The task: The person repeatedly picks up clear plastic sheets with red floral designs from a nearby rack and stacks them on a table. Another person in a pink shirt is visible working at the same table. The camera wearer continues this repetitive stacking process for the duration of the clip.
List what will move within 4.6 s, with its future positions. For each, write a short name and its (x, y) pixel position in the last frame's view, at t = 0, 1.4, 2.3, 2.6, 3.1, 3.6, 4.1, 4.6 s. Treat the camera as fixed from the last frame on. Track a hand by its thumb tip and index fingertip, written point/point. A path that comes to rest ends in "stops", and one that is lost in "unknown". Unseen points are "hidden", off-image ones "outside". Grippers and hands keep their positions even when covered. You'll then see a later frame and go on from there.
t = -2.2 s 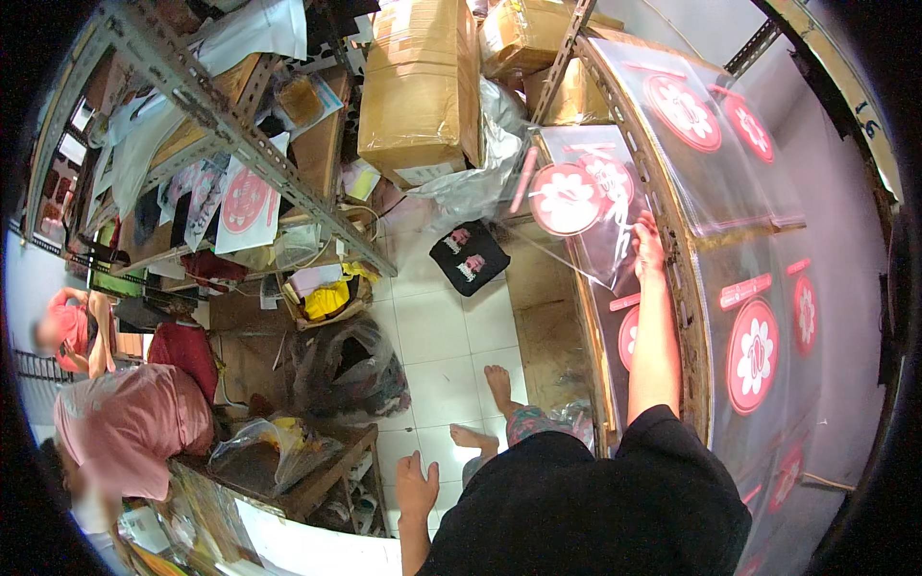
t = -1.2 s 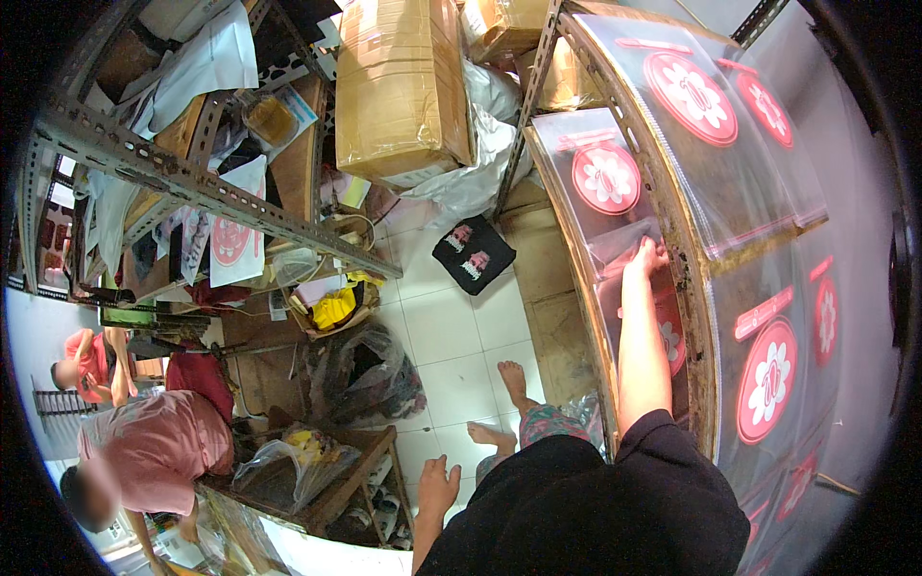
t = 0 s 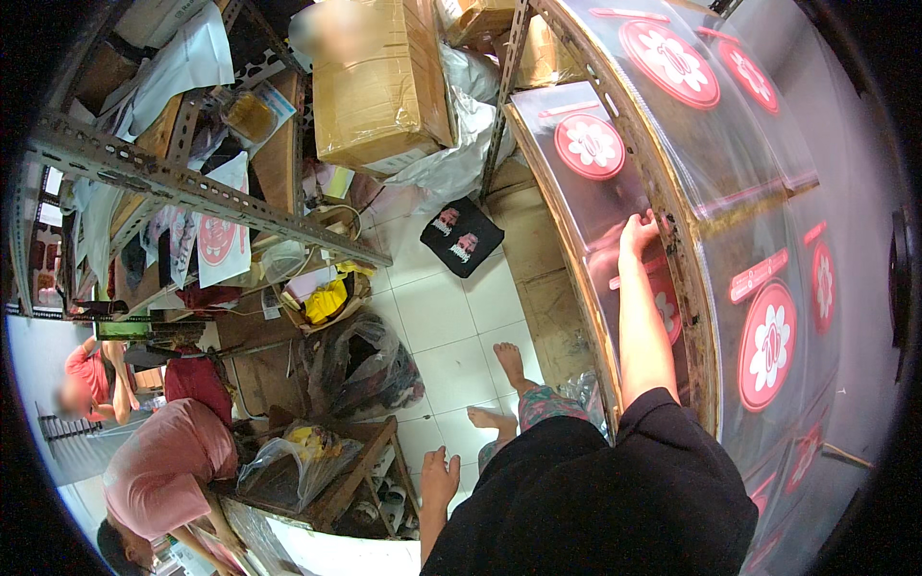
clear plastic sheet with red flower print: hidden outside outside outside (421, 520) (563, 375) (718, 276) (727, 274)
left hand: (457, 458)/(444, 449) outside outside (388, 566)/(367, 561) (492, 566)/(464, 554) (427, 537)/(391, 528) (421, 539)/(393, 532) (417, 540)/(398, 531)
right hand: (641, 215)/(652, 210) (415, 433)/(406, 424) (454, 508)/(443, 497) outside/(395, 565) (516, 472)/(504, 461) (668, 347)/(672, 313) (750, 339)/(765, 326) (759, 333)/(772, 322)

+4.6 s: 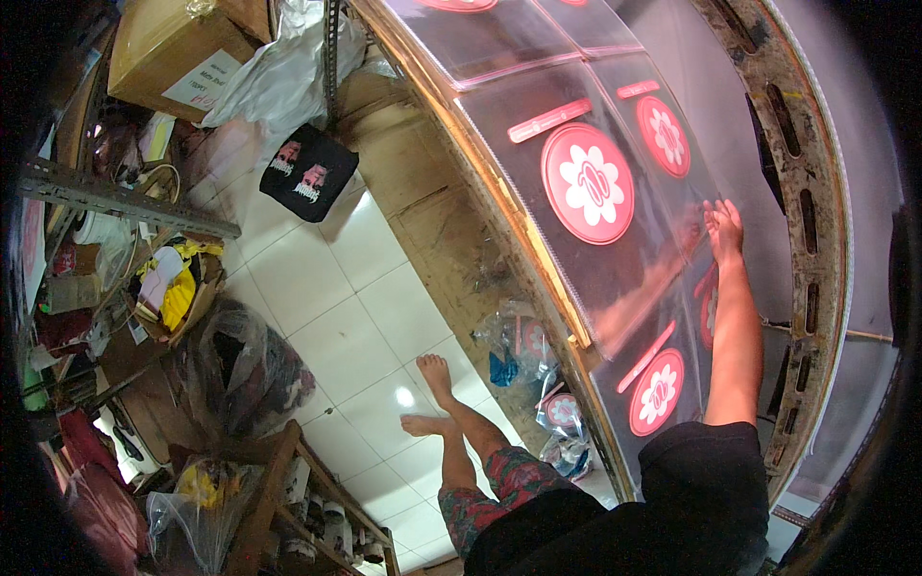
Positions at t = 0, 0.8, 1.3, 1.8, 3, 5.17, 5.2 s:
right hand: (716, 212)/(725, 200) (686, 208)/(686, 210) (685, 206)/(689, 196) (435, 441)/(426, 434) (499, 468)/(495, 454) outside (501, 574)/(483, 561)

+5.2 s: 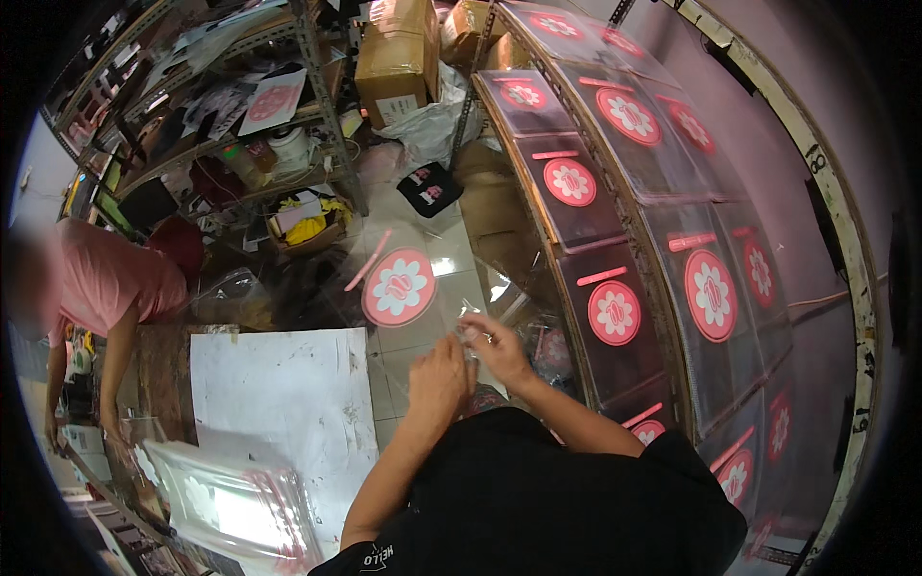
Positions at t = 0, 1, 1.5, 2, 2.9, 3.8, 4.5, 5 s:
clear plastic sheet with red flower print: (403, 289) (538, 150) (559, 165) (568, 172) (574, 202) stops
clear plastic sheet with red flower print: hidden hidden hidden hidden hidden (121, 449) (121, 449) (186, 436)
left hand: (469, 364)/(452, 341) (356, 285)/(356, 260) (590, 163)/(584, 146) (459, 243)/(474, 217) (399, 337)/(398, 323) (385, 419)/(375, 400) (241, 529)/(211, 533) (224, 491)/(221, 489)
right hand: (469, 332)/(462, 319) (602, 212)/(608, 200) (611, 237)/(627, 229) (612, 242)/(627, 238) (609, 243)/(613, 243) (491, 309)/(487, 305) (472, 387)/(471, 383) (480, 411)/(478, 406)

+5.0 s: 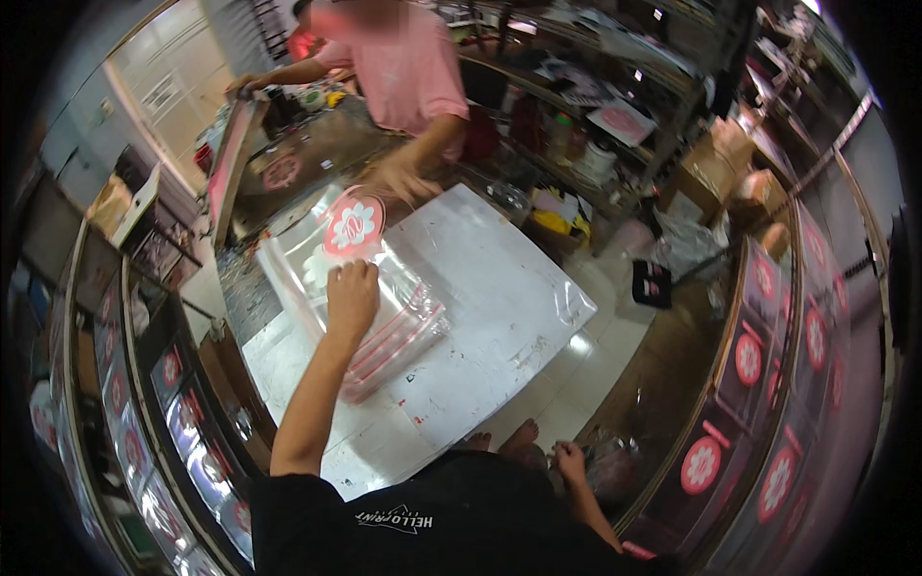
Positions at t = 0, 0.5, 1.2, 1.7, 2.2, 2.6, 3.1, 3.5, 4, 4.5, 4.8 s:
clear plastic sheet with red flower print: (353, 226) (502, 337) (663, 430) (729, 498) (731, 506) (731, 506) (733, 505) hidden hidden hidden hidden
left hand: (370, 279)/(369, 275) (571, 409)/(569, 398) (501, 380)/(512, 355) (510, 388)/(509, 346) (507, 388)/(505, 346) (506, 386)/(506, 347) (505, 386)/(502, 345) (496, 388)/(506, 354) (502, 388)/(503, 371) (462, 395)/(459, 380) (466, 396)/(463, 382)
right hand: (556, 447)/(555, 443) (579, 412)/(582, 387) (705, 476)/(714, 467) (704, 563)/(711, 562) (705, 569)/(713, 569) (706, 563)/(716, 563) (713, 560)/(719, 560) (659, 460)/(663, 453) (573, 449)/(567, 453) (572, 433)/(569, 432) (559, 422)/(559, 417)

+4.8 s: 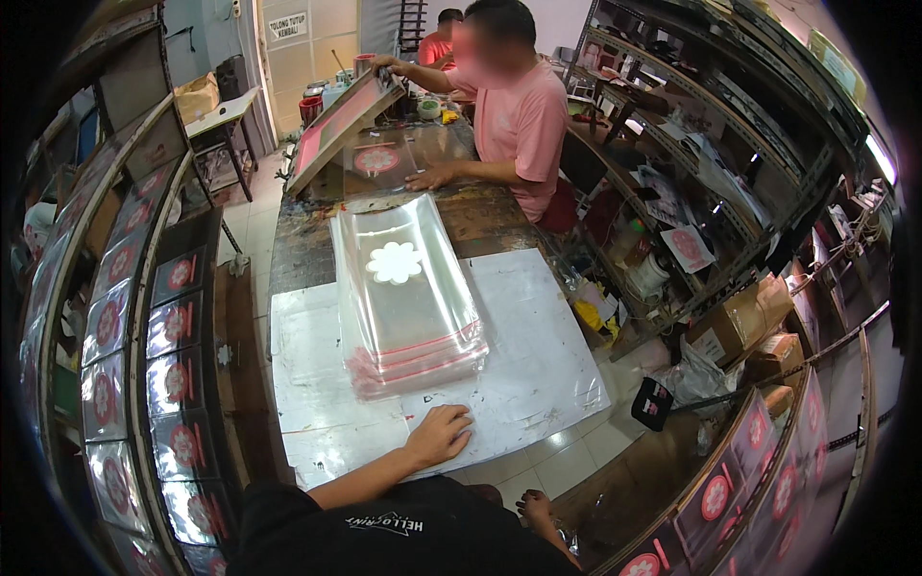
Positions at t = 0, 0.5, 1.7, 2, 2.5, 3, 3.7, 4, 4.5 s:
clear plastic sheet with red flower print: (376, 160) (376, 160) (608, 430) (618, 493) (639, 546) (633, 575) stops
left hand: (468, 436)/(470, 422) (448, 371)/(446, 344) (562, 484)/(564, 477) (550, 557)/(576, 541) (514, 462)/(529, 450) (501, 459)/(516, 452) stops
right hand: (524, 494)/(526, 490) (519, 516)/(523, 514) (561, 504)/(578, 486) (574, 557)/(582, 548) outside outside outside outside outside

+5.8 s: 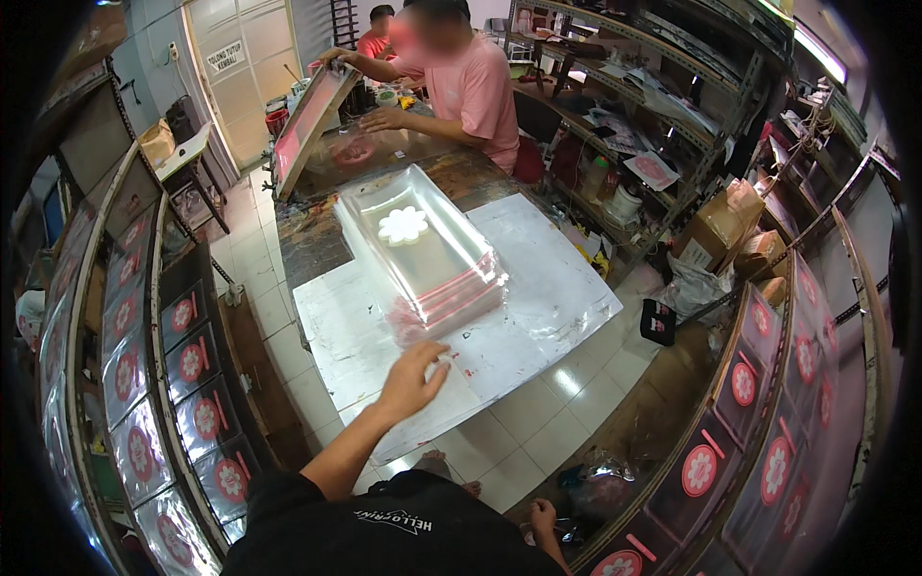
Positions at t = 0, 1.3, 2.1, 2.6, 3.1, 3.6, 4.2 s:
clear plastic sheet with red flower print: (353, 151) (540, 394) (656, 573) outside outside outside hidden
left hand: (446, 368)/(447, 349) (528, 444)/(545, 436) (445, 396)/(449, 374) (458, 399)/(451, 379) (458, 399)/(451, 378) (461, 396)/(452, 376) (454, 413)/(466, 402)
right hand: (533, 505)/(534, 501) (558, 453)/(569, 435) outside outside outside outside (586, 553)/(595, 549)

